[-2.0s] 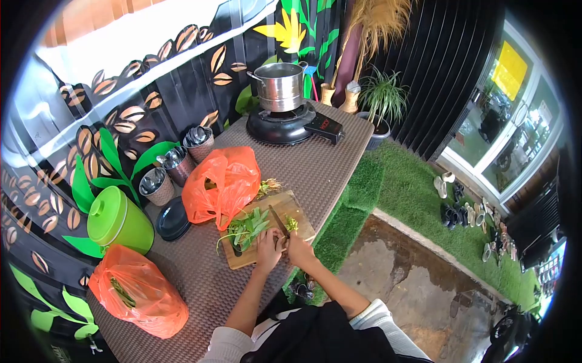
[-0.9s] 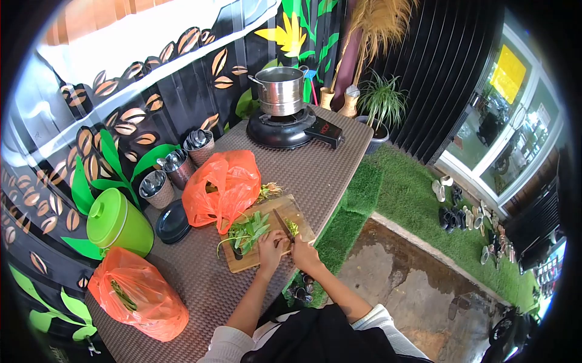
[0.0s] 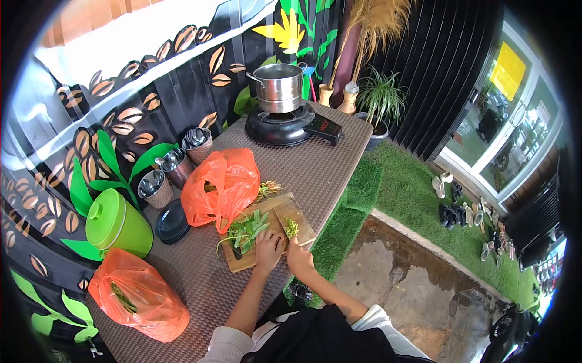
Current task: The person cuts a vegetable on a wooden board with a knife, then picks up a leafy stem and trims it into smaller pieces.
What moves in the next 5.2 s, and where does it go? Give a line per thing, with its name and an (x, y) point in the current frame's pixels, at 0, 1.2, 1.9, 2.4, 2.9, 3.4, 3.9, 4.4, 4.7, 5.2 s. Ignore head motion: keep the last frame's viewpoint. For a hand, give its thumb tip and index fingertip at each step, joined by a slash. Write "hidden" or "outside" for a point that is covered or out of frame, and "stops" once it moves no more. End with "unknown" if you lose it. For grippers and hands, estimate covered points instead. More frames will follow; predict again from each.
long curved leafy stem: (227, 239) (227, 239) (223, 241) (234, 227) (263, 229) (279, 239) stops
left hand: (283, 238)/(281, 235) (281, 239)/(279, 237) (243, 237)/(243, 232) (239, 224)/(238, 220) (270, 229)/(269, 227) (284, 239)/(283, 237) stops

